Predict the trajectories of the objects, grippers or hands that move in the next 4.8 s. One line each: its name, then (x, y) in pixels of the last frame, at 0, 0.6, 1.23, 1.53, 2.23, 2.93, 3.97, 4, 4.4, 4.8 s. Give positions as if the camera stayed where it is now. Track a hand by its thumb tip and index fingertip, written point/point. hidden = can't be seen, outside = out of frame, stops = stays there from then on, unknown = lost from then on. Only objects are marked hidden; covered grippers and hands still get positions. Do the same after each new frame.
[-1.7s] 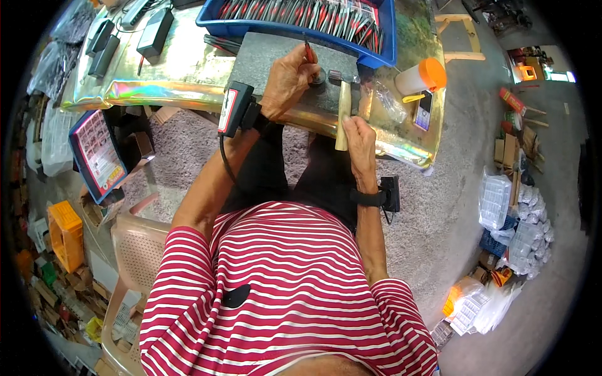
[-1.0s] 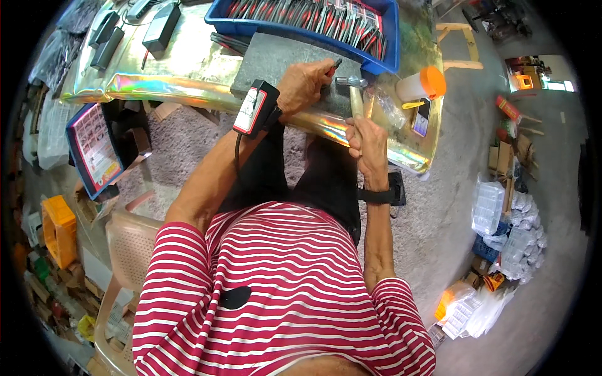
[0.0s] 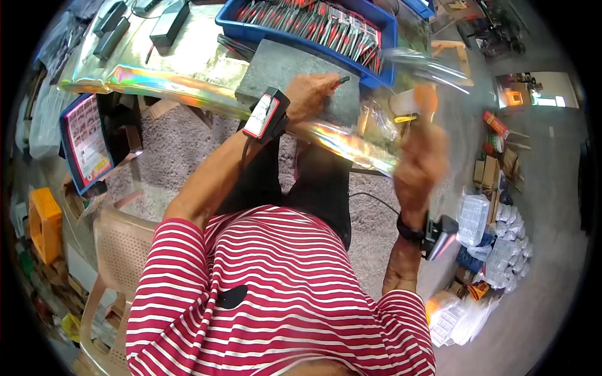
wooden-handled hammer: (423, 111) (351, 114) (346, 115) stops
red and black tweezers: (336, 85) (330, 74) (314, 22) (320, 29) hidden hidden hidden hidden hidden hidden
red and black tweezers: hidden hidden hidden hidden hidden (223, 50) (235, 55) (244, 59) (309, 86) (314, 93)
left hand: (327, 89)/(329, 85) (322, 87)/(329, 77) (320, 29)/(310, 25) (323, 35)/(314, 26) (246, 48)/(246, 46) (219, 61)/(217, 56) (240, 60)/(245, 55) (248, 62)/(253, 58) (312, 88)/(320, 87) (313, 92)/(323, 89)
right hand: (399, 128)/(400, 124) (352, 122)/(339, 131) (367, 122)/(359, 130) (363, 112)/(361, 114) (363, 109)/(367, 115) (364, 108)/(364, 116) (373, 111)/(374, 108) (374, 111)/(374, 108) (355, 113)/(353, 106) (342, 117)/(340, 108)

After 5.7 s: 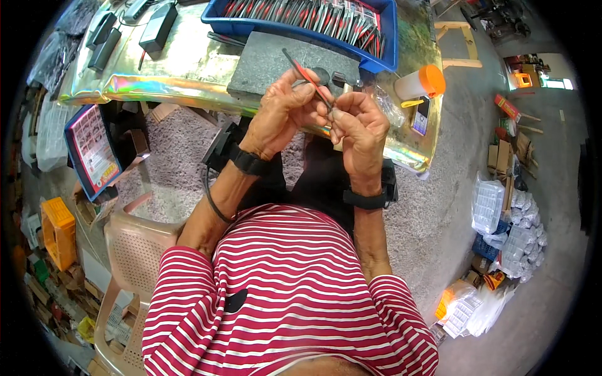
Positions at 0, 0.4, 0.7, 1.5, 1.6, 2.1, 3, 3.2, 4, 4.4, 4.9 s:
wooden-handled hammer: (345, 97) (345, 97) (345, 97) (345, 97) (345, 97) (345, 97) (356, 107) (380, 94) (394, 95) (470, 95) (370, 94)
red and black tweezers: (308, 78) (306, 76) (298, 75) (315, 56) (314, 56) (314, 58) (329, 69) (331, 71) (335, 72) (332, 71) (331, 67)
left hand: (310, 82)/(318, 79) (318, 88)/(320, 85) (314, 87)/(313, 84) (323, 66)/(322, 64) (322, 67)/(322, 65) (321, 68)/(321, 65) (322, 77)/(326, 70) stops
right hand: (339, 110)/(340, 103) (332, 109)/(337, 103) (326, 107)/(332, 100) (363, 117)/(366, 110) (362, 123)/(362, 120) (350, 122)/(345, 128) (359, 116)/(349, 121) (383, 110)/(370, 118) (399, 117)/(406, 113) (435, 121)/(432, 119) (370, 110)/(359, 120)

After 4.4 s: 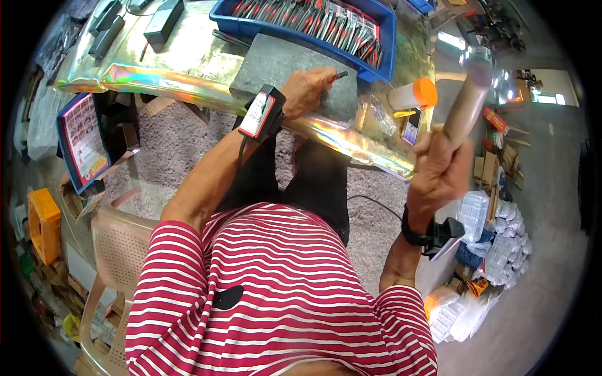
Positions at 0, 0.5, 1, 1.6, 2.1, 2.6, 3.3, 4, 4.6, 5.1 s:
wooden-handled hammer: (466, 111) (372, 102) (350, 111) (343, 113) stops
red and black tweezers: (334, 79) (333, 75) (337, 22) hidden hidden hidden hidden hidden hidden hidden
left hand: (324, 84)/(331, 79) (326, 80)/(329, 77) (336, 31)/(331, 25) (320, 22)/(320, 15) (237, 46)/(240, 41) (224, 49)/(221, 44) (224, 53)/(216, 49) (218, 58)/(218, 58) (222, 62)/(222, 61) (237, 57)/(234, 54)
right hand: (431, 132)/(428, 130) (367, 118)/(356, 127) (344, 120)/(329, 131) (342, 123)/(330, 135) (354, 124)/(341, 133) (375, 122)/(372, 121) (366, 105)/(366, 109) (363, 107)/(368, 110) (367, 107)/(369, 111) (369, 108)/(372, 112)

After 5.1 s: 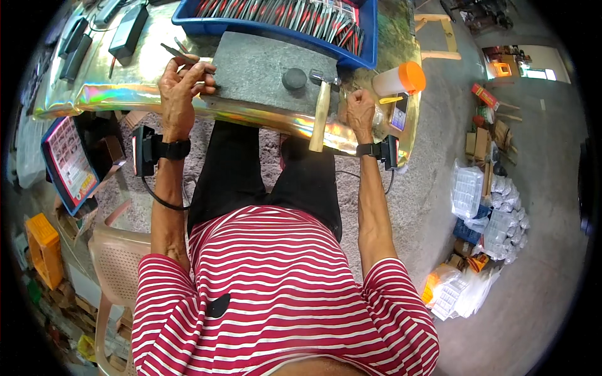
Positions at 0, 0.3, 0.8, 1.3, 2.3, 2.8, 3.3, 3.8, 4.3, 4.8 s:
red and black tweezers: (187, 61) (195, 66) (197, 69) (197, 70) (263, 80) (278, 81) (271, 79) (271, 81) (269, 81) (265, 81)
left hand: (201, 62)/(199, 59) (216, 66)/(213, 61) (210, 73)/(208, 68) (211, 75)/(209, 70) (271, 82)/(275, 78) (283, 85)/(293, 79) (278, 83)/(287, 77) (273, 80)/(285, 78) (273, 85)/(282, 81) (270, 88)/(280, 83)
right hand: (351, 94)/(355, 98) (352, 98)/(353, 100) (348, 101)/(347, 102) (345, 99)/(349, 102) (344, 98)/(344, 99) (306, 110)/(309, 113) (311, 102)/(308, 102) (306, 107)/(305, 108) (305, 110)/(303, 108) (300, 109)/(296, 107)

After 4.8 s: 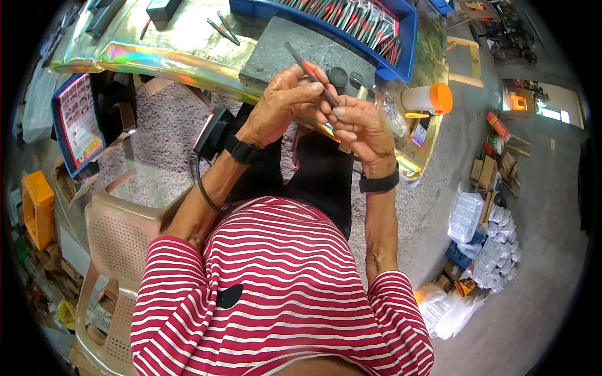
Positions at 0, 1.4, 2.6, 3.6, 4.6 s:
wooden-handled hammer: (358, 102) (358, 102) (358, 102) (358, 102) (394, 102)
red and black tweezers: (311, 74) (313, 77) (314, 71) (330, 55) (349, 74)
left hand: (317, 82)/(326, 79) (319, 82)/(326, 84) (330, 84)/(330, 84) (339, 68)/(338, 69) (341, 79)/(347, 74)
right hand: (340, 109)/(336, 106) (335, 116)/(335, 116) (337, 104)/(341, 102) (359, 128)/(356, 130) (387, 121)/(375, 127)

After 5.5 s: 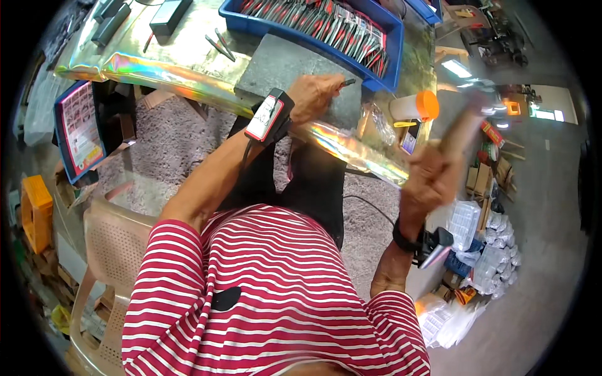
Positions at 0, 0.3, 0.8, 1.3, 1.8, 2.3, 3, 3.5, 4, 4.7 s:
wooden-handled hammer: (461, 133) (389, 113) (341, 122) (337, 122) (338, 126) (340, 126) (336, 120) stops
red and black tweezers: (340, 86) (338, 85) (332, 55) (331, 22) hidden hidden hidden hidden hidden hidden
red and black tweezers: (219, 48) (219, 48) (219, 48) (219, 48) (219, 48) (215, 47) (210, 45) (205, 51) (208, 63) (204, 73)
left hand: (330, 91)/(335, 86) (334, 91)/(336, 87) (333, 65)/(331, 58) (326, 31)/(324, 27) (308, 27)/(309, 17) (226, 48)/(218, 50) (215, 52)/(208, 43) (210, 56)/(198, 48) (215, 70)/(207, 65) (215, 77)/(212, 77)
right hand: (414, 137)/(417, 135) (381, 131)/(384, 133) (341, 128)/(327, 137) (334, 132)/(322, 140) (337, 132)/(325, 140) (347, 133)/(330, 141) (366, 124)/(365, 126) (365, 114)/(364, 116) (364, 114)/(366, 115) (368, 116)/(366, 118)

